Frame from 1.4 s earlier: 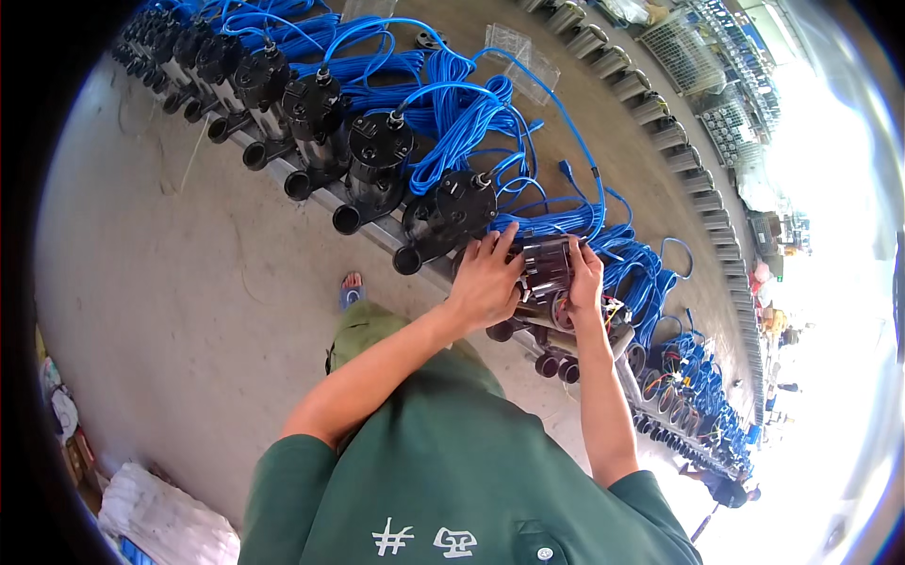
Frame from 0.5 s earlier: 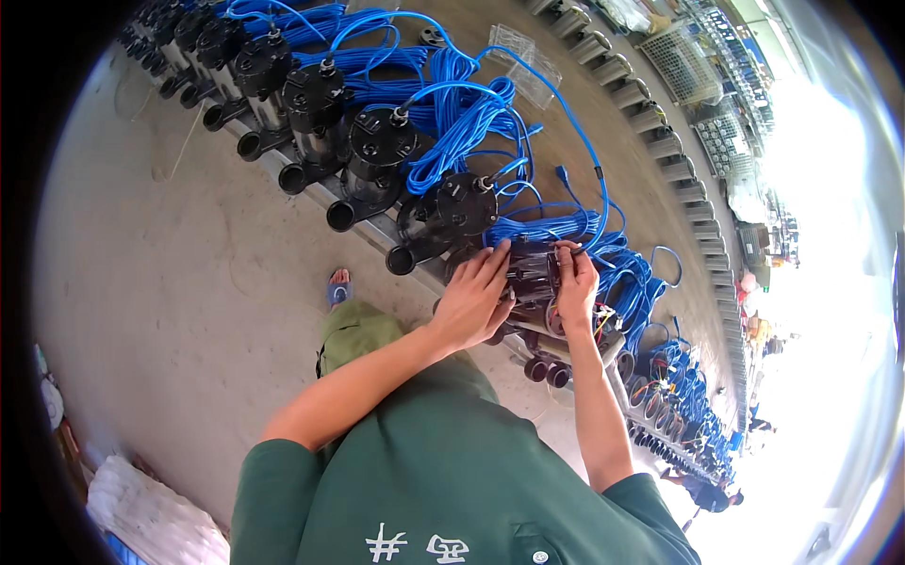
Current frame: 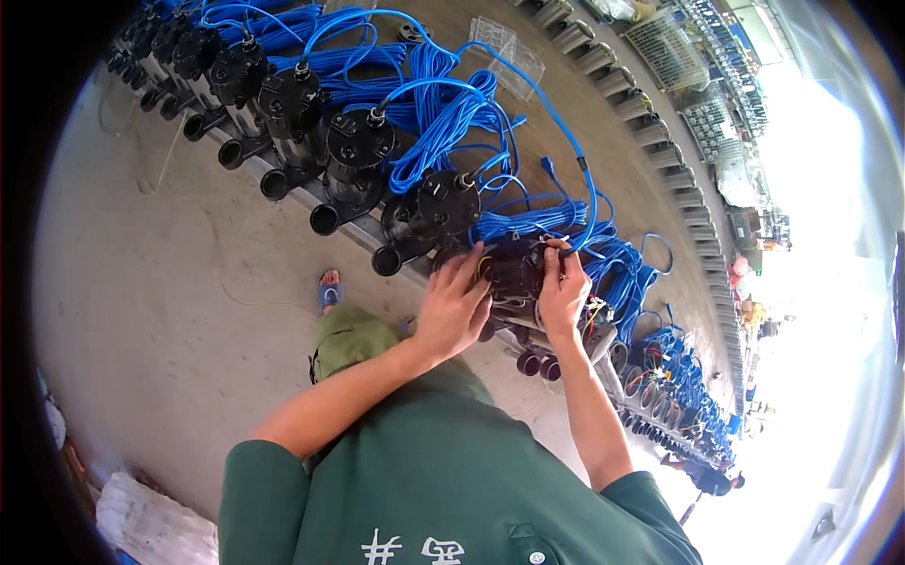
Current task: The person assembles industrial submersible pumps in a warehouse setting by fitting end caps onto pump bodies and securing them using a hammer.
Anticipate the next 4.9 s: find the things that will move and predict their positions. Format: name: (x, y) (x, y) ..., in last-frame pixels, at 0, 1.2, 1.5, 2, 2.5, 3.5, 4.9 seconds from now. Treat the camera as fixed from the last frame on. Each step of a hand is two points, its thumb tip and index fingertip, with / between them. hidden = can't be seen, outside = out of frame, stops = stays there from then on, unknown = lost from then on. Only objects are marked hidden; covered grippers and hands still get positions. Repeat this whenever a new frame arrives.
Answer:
steel hammer with dark handle: (605, 356) (613, 346) (592, 360) (576, 374) (530, 344) (596, 340) (576, 301)
black pump end cap with blue cable: (519, 268) (491, 272) (493, 279) (498, 277) (492, 280) (487, 280) (504, 280)
left hand: (483, 302)/(488, 280) (497, 276)/(501, 247) (497, 280)/(502, 248) (501, 278)/(507, 247) (494, 281)/(498, 247) (491, 280)/(494, 247) (502, 313)/(513, 251)
right hand: (550, 251)/(551, 246) (612, 347)/(627, 327) (592, 376)/(610, 351) (553, 376)/(550, 378) (523, 358)/(515, 372) (580, 342)/(581, 337) (551, 329)/(556, 340)

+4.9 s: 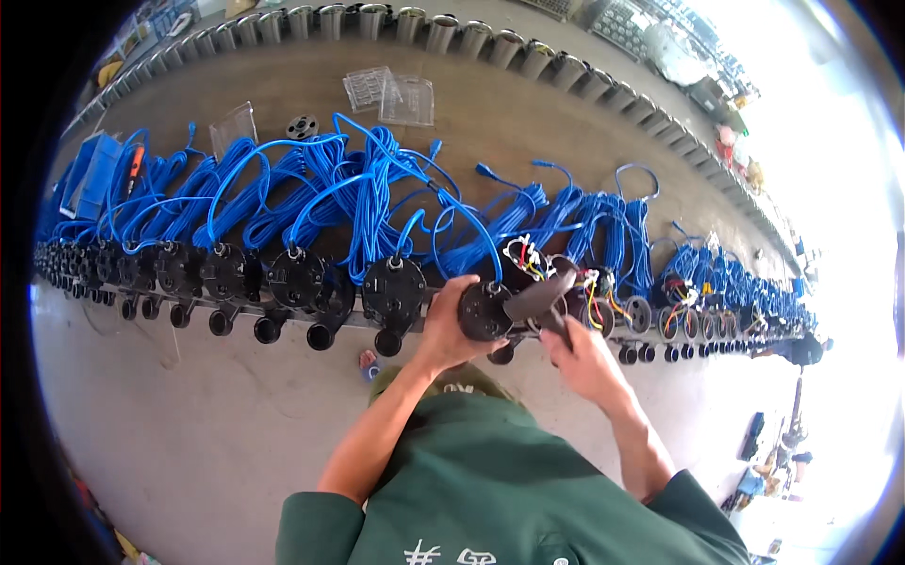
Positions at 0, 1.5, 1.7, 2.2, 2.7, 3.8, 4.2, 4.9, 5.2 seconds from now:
steel hammer with dark handle: (547, 307) (554, 300) (536, 325) (560, 345) (512, 400) (544, 388) (542, 374) (564, 366) (562, 367)
black pump end cap with blue cable: (485, 311) (477, 312) (480, 312) (469, 311) (453, 311) (442, 340) (432, 339) (445, 335) (441, 326)
left hand: (499, 339)/(478, 282) (493, 340)/(469, 280) (495, 343)/(473, 279) (496, 285)/(468, 280) (464, 262)/(443, 284) (464, 371)/(451, 354) (454, 369)/(442, 346) (458, 368)/(448, 346) (459, 365)/(448, 340)
right hand: (544, 337)/(557, 341) (549, 334)/(552, 333) (534, 342)/(545, 344) (555, 370)/(561, 372) (519, 412)/(522, 416) (535, 404)/(540, 420) (537, 388)/(535, 407) (554, 378)/(551, 395) (550, 383)/(550, 398)

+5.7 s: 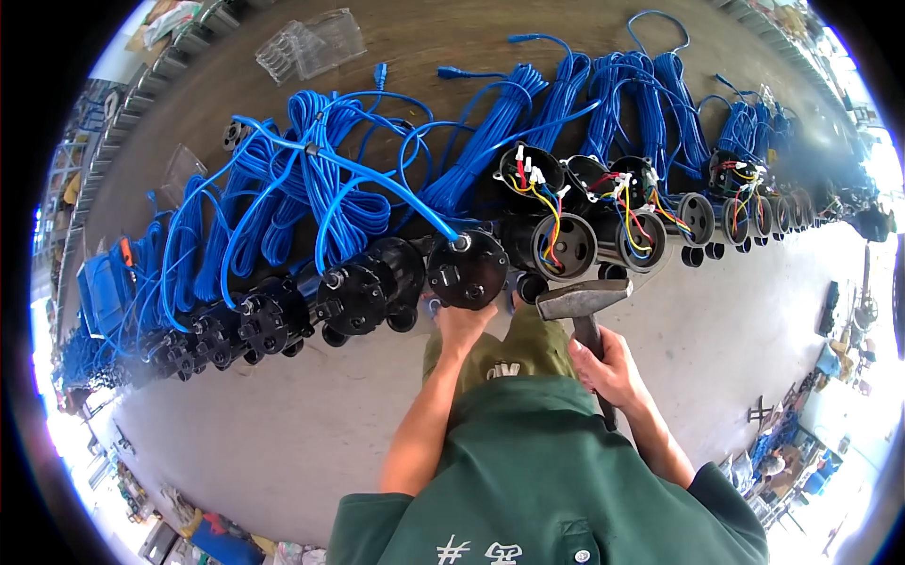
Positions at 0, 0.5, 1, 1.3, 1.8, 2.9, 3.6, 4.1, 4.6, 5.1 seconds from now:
steel hammer with dark handle: (585, 315) (629, 285) (592, 314) (553, 378) (524, 346) (642, 295) (563, 281) (596, 282) (556, 299) (603, 311)
black pump end cap with blue cable: (467, 268) (472, 272) (463, 270) (467, 270) (464, 270) (462, 264) (472, 256) (467, 244) (455, 265) (459, 268)
left hand: (492, 307)/(474, 280) (495, 302)/(471, 273) (491, 304)/(478, 292) (494, 301)/(469, 271) (491, 303)/(468, 273) (505, 285)/(417, 241) (502, 275)/(440, 235) (493, 296)/(436, 265) (490, 297)/(481, 302) (472, 326)/(459, 318)
right hand: (570, 343)/(578, 356) (604, 307)/(595, 332) (574, 340)/(579, 352) (540, 372)/(555, 368) (541, 346)/(550, 336) (616, 327)/(595, 328) (532, 335)/(539, 321) (579, 314)/(578, 333) (562, 317)/(561, 342) (590, 340)/(595, 356)

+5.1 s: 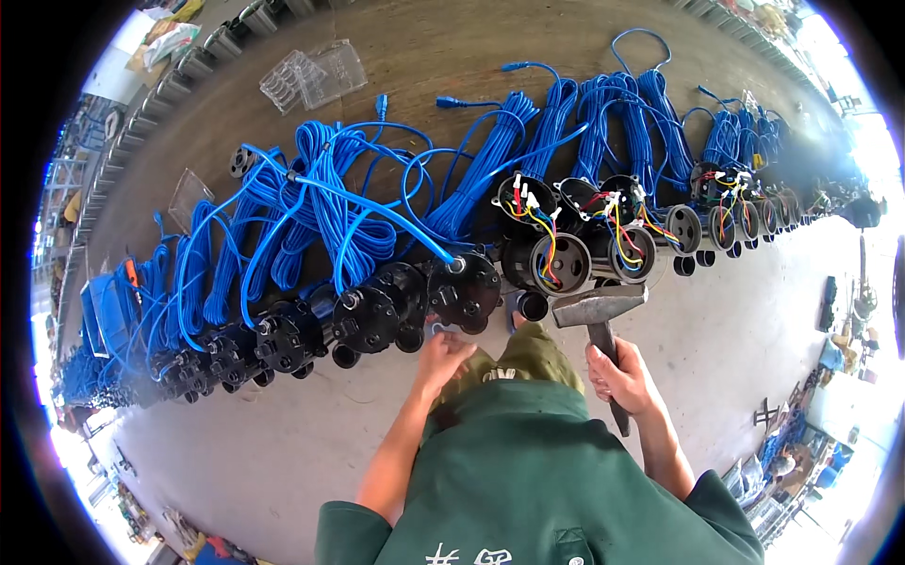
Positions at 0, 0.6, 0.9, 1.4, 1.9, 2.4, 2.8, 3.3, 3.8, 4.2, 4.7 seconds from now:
steel hammer with dark handle: (600, 322) (583, 315) (596, 312) (702, 250) (698, 231) (706, 227) stops
black pump end cap with blue cable: (526, 202) (526, 202) (526, 202) (535, 198) (474, 202) (551, 189) (574, 171) (607, 211) (584, 211) stops
left hand: (477, 344)/(464, 338) (493, 322)/(475, 299) (480, 340)/(472, 335) (559, 217)/(557, 211) (475, 194)/(473, 204) (540, 215)/(557, 182) (526, 240)/(543, 240) (597, 276)/(585, 296) (580, 267)/(549, 241) (580, 259)/(531, 223) (574, 262)/(536, 227)
right hand: (589, 349)/(594, 364) (568, 353)/(578, 361) (580, 351)/(591, 356) (699, 273)/(713, 259) (708, 239)/(716, 214) (586, 149)/(559, 176) (592, 150)/(570, 161) (599, 189)/(576, 212) (594, 183)/(577, 196) (584, 178)/(571, 189) (587, 177)/(574, 186)

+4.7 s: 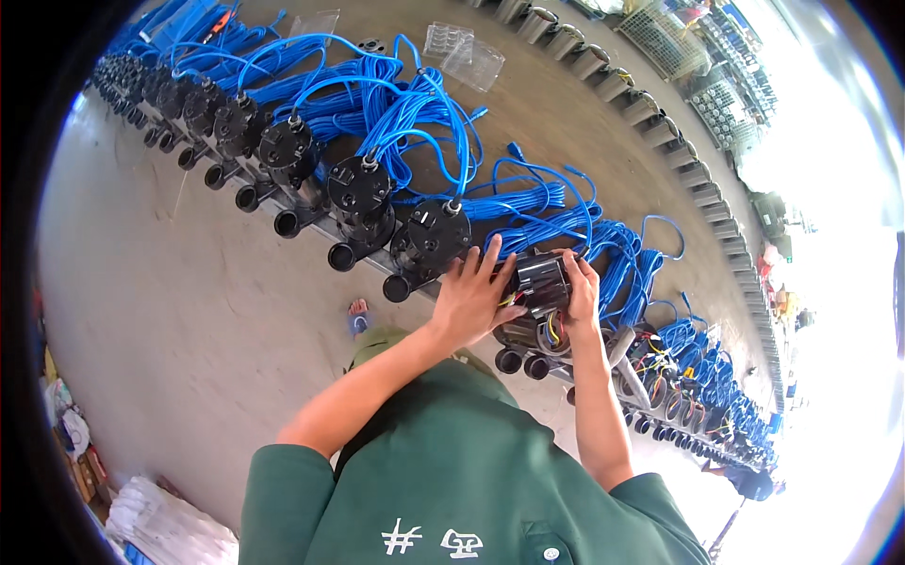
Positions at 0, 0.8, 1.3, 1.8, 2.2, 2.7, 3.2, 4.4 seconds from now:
steel hammer with dark handle: (622, 359) (622, 359) (622, 359) (622, 359) (622, 359) (617, 355) (603, 374) (530, 357)
black pump end cap with blue cable: (543, 281) (549, 282) (542, 281) (531, 279) (513, 287) (492, 283) (487, 291) (486, 292)
left hand: (513, 305)/(510, 256) (521, 296)/(490, 273) (496, 287)/(492, 268) (495, 294)/(495, 265) (479, 283)/(480, 266) (513, 281)/(511, 258) (507, 290)/(517, 262) (506, 295)/(518, 266)
right hand: (570, 253)/(555, 255) (573, 249)/(558, 250) (569, 249)/(555, 250) (559, 246)/(549, 247) (534, 260)/(530, 258) (627, 353)/(639, 328) (614, 387)/(625, 389) (538, 367)/(554, 362)

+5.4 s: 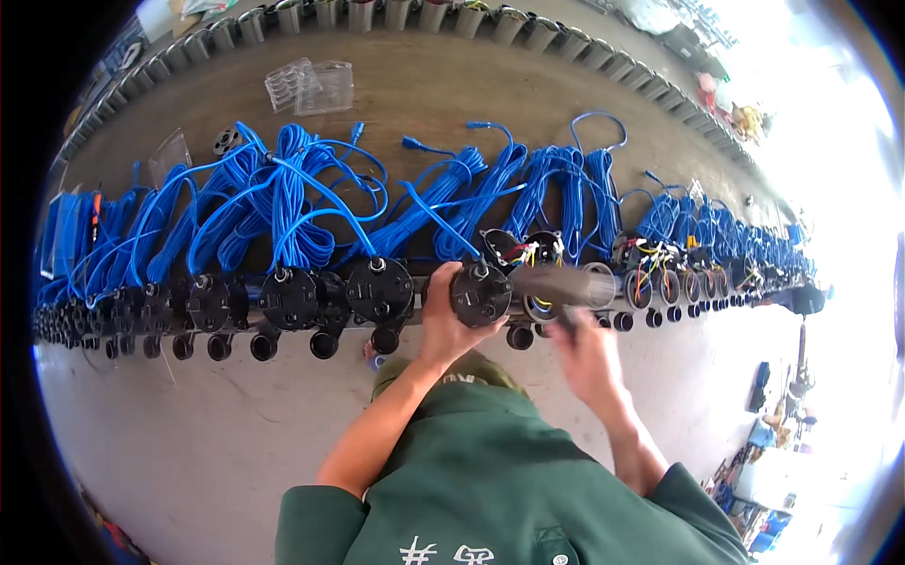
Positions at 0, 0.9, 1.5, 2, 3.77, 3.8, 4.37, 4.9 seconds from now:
steel hammer with dark handle: (564, 295) (523, 307) (563, 311) (595, 312) (543, 356) (548, 352) (569, 324) (573, 319)
black pump end cap with blue cable: (479, 294) (468, 291) (436, 308) (435, 312) (441, 318) stops
left hand: (501, 314)/(461, 264) (488, 314)/(449, 262) (459, 337)/(451, 341) (456, 337)/(450, 340) (460, 347)/(444, 329) stops
right hand: (555, 325)/(567, 324) (530, 338)/(548, 339) (569, 330)/(563, 355) (586, 337)/(583, 362) (538, 377)/(546, 392) (545, 372)/(551, 391) (558, 346)/(561, 367) (571, 340)/(569, 361)

